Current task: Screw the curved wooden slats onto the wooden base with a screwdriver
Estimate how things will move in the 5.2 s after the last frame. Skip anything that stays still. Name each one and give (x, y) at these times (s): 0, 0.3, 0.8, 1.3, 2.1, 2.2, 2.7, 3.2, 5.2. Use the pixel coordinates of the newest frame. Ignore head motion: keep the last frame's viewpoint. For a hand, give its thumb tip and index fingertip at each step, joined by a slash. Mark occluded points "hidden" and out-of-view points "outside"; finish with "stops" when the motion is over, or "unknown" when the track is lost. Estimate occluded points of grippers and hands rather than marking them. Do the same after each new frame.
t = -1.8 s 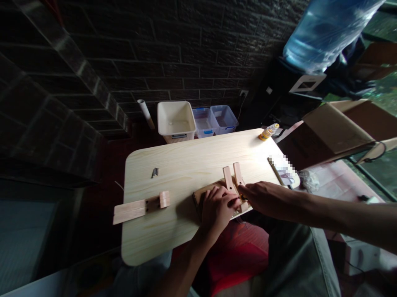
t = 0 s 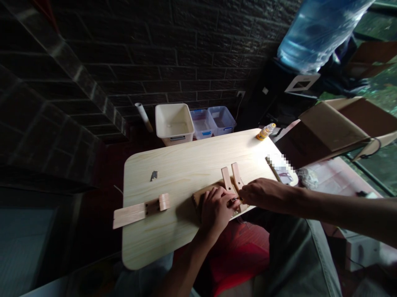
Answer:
right hand: (245, 197)/(250, 204) (244, 197)/(244, 199) (243, 196)/(248, 201) (244, 198)/(242, 195) (245, 197)/(248, 201) (246, 197)/(248, 201) (248, 197)/(244, 197) (244, 196)/(250, 203) (238, 208)/(238, 202)

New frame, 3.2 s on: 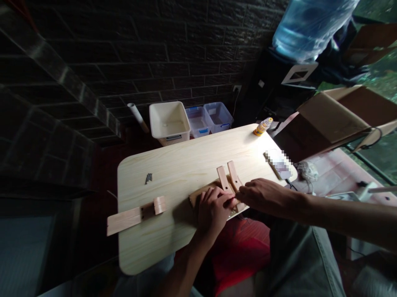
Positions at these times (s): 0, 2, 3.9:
right hand: (241, 197)/(247, 203) (234, 209)/(235, 202) (235, 206)/(232, 194)

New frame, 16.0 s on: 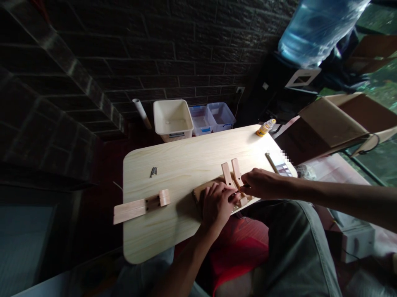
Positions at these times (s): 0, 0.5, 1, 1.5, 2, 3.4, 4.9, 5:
right hand: (243, 193)/(244, 186) (245, 188)/(246, 189) (243, 196)/(245, 189) (245, 187)/(245, 188) (244, 192)/(246, 188) (239, 188)/(246, 192) (244, 190)/(238, 190) (246, 190)/(235, 188)

